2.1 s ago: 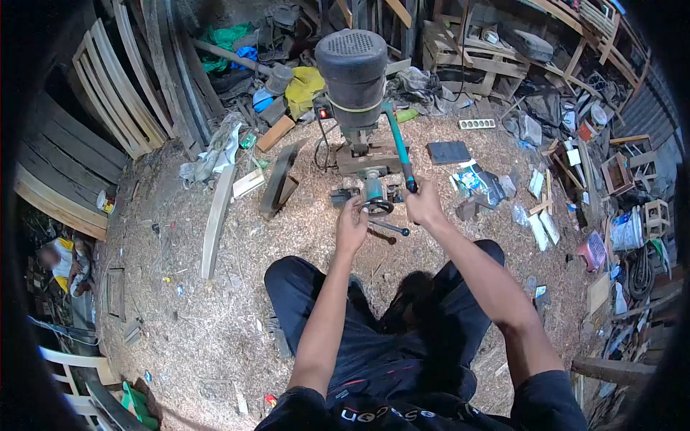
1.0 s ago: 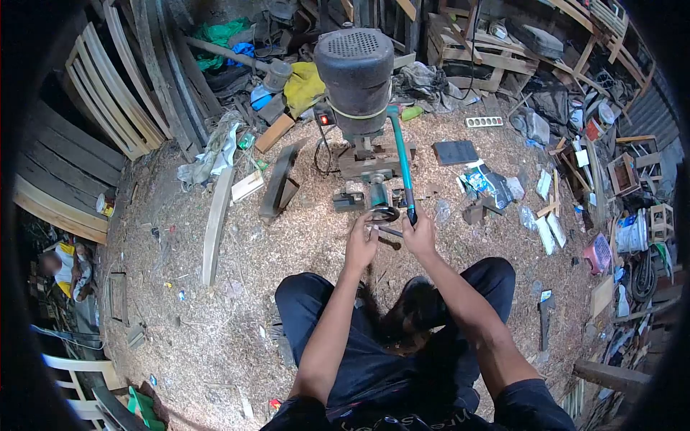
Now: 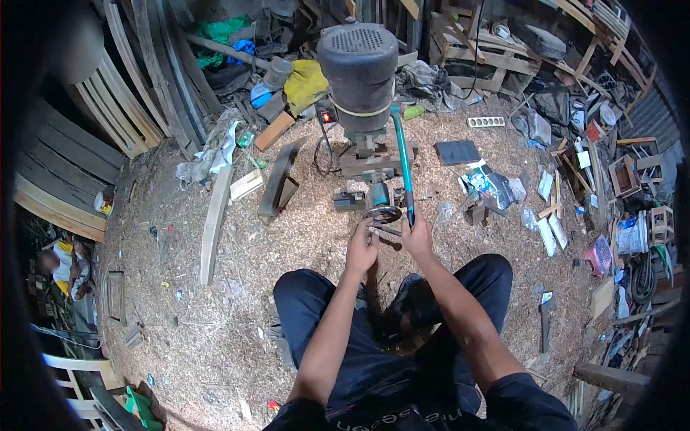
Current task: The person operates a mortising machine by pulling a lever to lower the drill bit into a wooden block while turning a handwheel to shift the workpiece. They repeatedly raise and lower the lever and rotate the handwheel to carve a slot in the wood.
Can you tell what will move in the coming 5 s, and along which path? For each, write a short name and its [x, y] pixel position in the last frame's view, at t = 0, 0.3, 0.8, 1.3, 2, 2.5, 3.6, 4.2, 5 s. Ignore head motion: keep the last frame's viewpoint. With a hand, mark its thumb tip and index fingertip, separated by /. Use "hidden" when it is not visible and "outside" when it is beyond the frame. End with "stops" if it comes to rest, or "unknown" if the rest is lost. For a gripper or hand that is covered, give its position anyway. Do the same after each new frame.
teal feed lever with black grip: [404, 165] [412, 147] [424, 62] [408, 24] [405, 10] [401, 39] [401, 39] [400, 21] [420, 70]
gray mortiser motor head: [358, 74] [359, 67] [357, 58] [353, 51] [358, 53] [354, 52] [354, 52] [362, 50] [370, 56]
left hand: [375, 235]/[371, 220] [367, 227]/[362, 211] [345, 180]/[337, 163] [331, 113]/[319, 97] [314, 31]/[304, 24] [363, 230]/[354, 209] [357, 213]/[353, 197] outside [342, 15]/[342, 4]
right hand: [406, 217]/[414, 201] [418, 187]/[425, 175] [445, 6]/[438, 20] outside outside [410, 232]/[421, 214] [415, 208]/[428, 188] outside [455, 6]/[432, 35]

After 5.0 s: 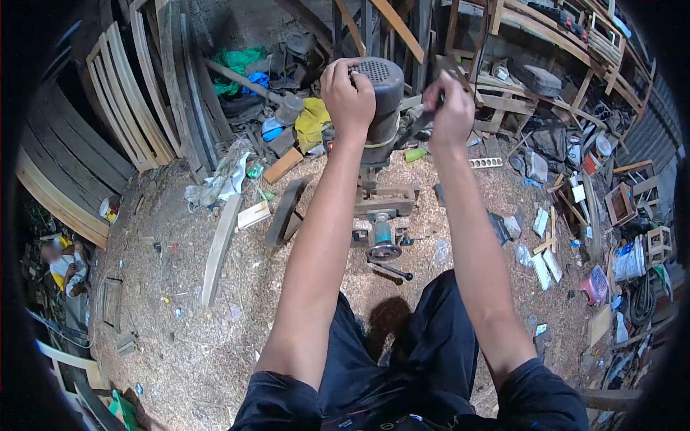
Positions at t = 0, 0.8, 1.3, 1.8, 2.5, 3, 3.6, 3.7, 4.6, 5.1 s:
teal feed lever with black grip: [420, 122] [412, 174] [410, 181] [410, 195] [409, 207] [408, 208] [407, 203] [408, 200] [413, 86] [407, 73]
gray mortiser motor head: [377, 106] [366, 115] [366, 116] [366, 119] [370, 123] [368, 123] [368, 119] [368, 118] [368, 104] [369, 101]
left hand: [356, 74]/[356, 63] [367, 201]/[357, 174] [372, 236]/[366, 215] [375, 243]/[370, 225] [376, 248]/[373, 234] [380, 251]/[376, 236] [368, 257]/[365, 242] [364, 254]/[361, 240] [351, 101]/[333, 81] [342, 71]/[328, 63]
right hand: [451, 72]/[430, 98] [422, 210]/[426, 208] [418, 231]/[421, 232] [415, 244]/[418, 233] [407, 258]/[413, 241] [407, 257]/[413, 242] [405, 258]/[412, 244] [411, 254]/[416, 239] [422, 41]/[428, 37] [404, 21]/[411, 24]

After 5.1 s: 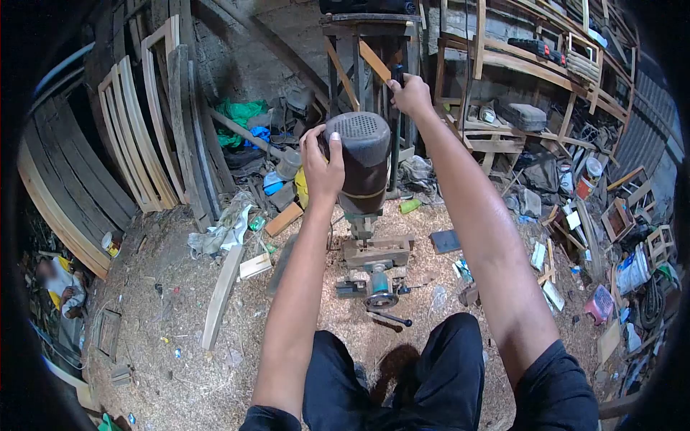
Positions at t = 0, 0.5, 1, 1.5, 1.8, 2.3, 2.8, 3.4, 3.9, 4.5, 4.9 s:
teal feed lever with black grip: [397, 129] [394, 126] [394, 151] [394, 151] [394, 151] [394, 151] [394, 151] [394, 151] [394, 125] [403, 145] [408, 158]
left hand: [335, 136]/[323, 128] [326, 123]/[325, 119] [331, 219]/[327, 210] [372, 319]/[360, 298] [373, 321]/[362, 300] [370, 328]/[364, 304] [371, 324]/[363, 305] [349, 239]/[341, 224] [352, 121]/[343, 108] [351, 132]/[347, 123] [351, 134]/[350, 128]
right hand: [390, 81]/[397, 83] [386, 83]/[398, 86] [406, 167]/[411, 165] [398, 336]/[409, 316] [393, 342]/[408, 319] [391, 342]/[404, 322] [392, 336]/[402, 320] [407, 228]/[414, 214] [377, 72]/[397, 67] [410, 80]/[397, 96] [420, 107]/[405, 113]

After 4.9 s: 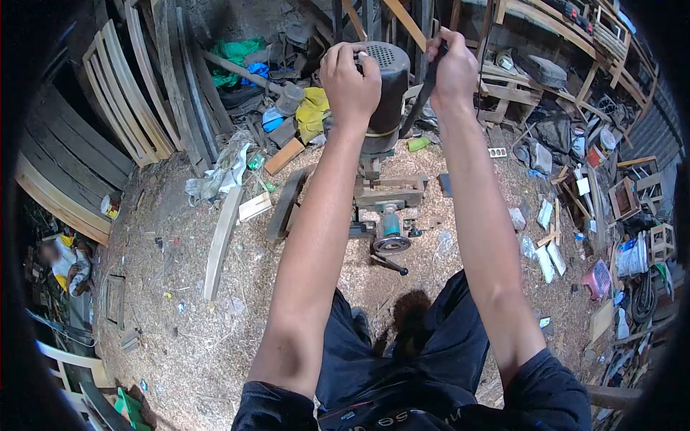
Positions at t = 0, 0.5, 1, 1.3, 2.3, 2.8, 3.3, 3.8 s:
teal feed lever with black grip: [424, 92] [435, 140] [426, 165] [428, 165] [422, 172] [423, 188] [423, 191] [422, 195]
gray mortiser motor head: [383, 92] [377, 100] [370, 110] [370, 107] [372, 107] [373, 111] stops
left hand: [364, 56]/[361, 50] [363, 69]/[343, 50] [344, 201]/[347, 196] [376, 259]/[378, 255] [391, 259]/[392, 252] [391, 258]/[382, 241] [388, 260]/[377, 234] [388, 263]/[375, 236]
right hand: [448, 32]/[430, 37] [465, 133]/[453, 143] [456, 211]/[443, 212] [455, 190]/[441, 172] [427, 215]/[428, 217] [423, 229]/[423, 227] [420, 236]/[423, 223] [419, 243]/[425, 223]

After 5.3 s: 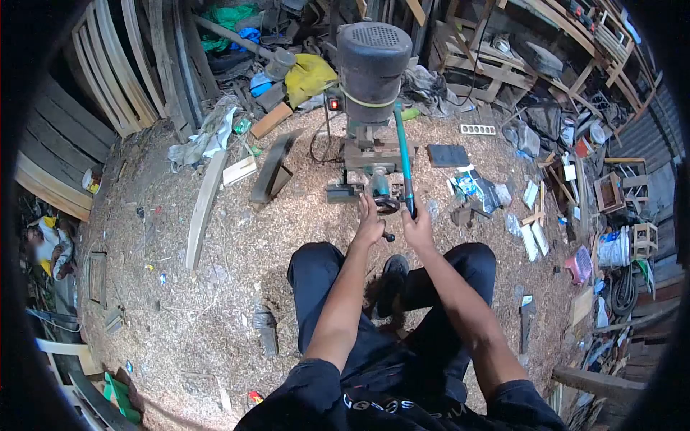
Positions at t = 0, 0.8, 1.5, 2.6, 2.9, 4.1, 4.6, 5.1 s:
teal feed lever with black grip: [405, 159] [429, 45] [415, 42] [419, 38] [407, 58] stops
gray mortiser motor head: [372, 70] [402, 40] [381, 40] [375, 43] [377, 60] stops
left hand: [380, 221]/[364, 192] [382, 224]/[366, 194] [382, 227]/[366, 196] [380, 226]/[367, 194] [378, 214]/[368, 193] [379, 204]/[371, 199] stops
right hand: [404, 208]/[411, 191] outside/[443, 4] [411, 4]/[417, 7] [409, 23]/[412, 23] [425, 148]/[425, 155] [413, 193]/[399, 199] [414, 196]/[400, 202] [406, 199]/[398, 201]

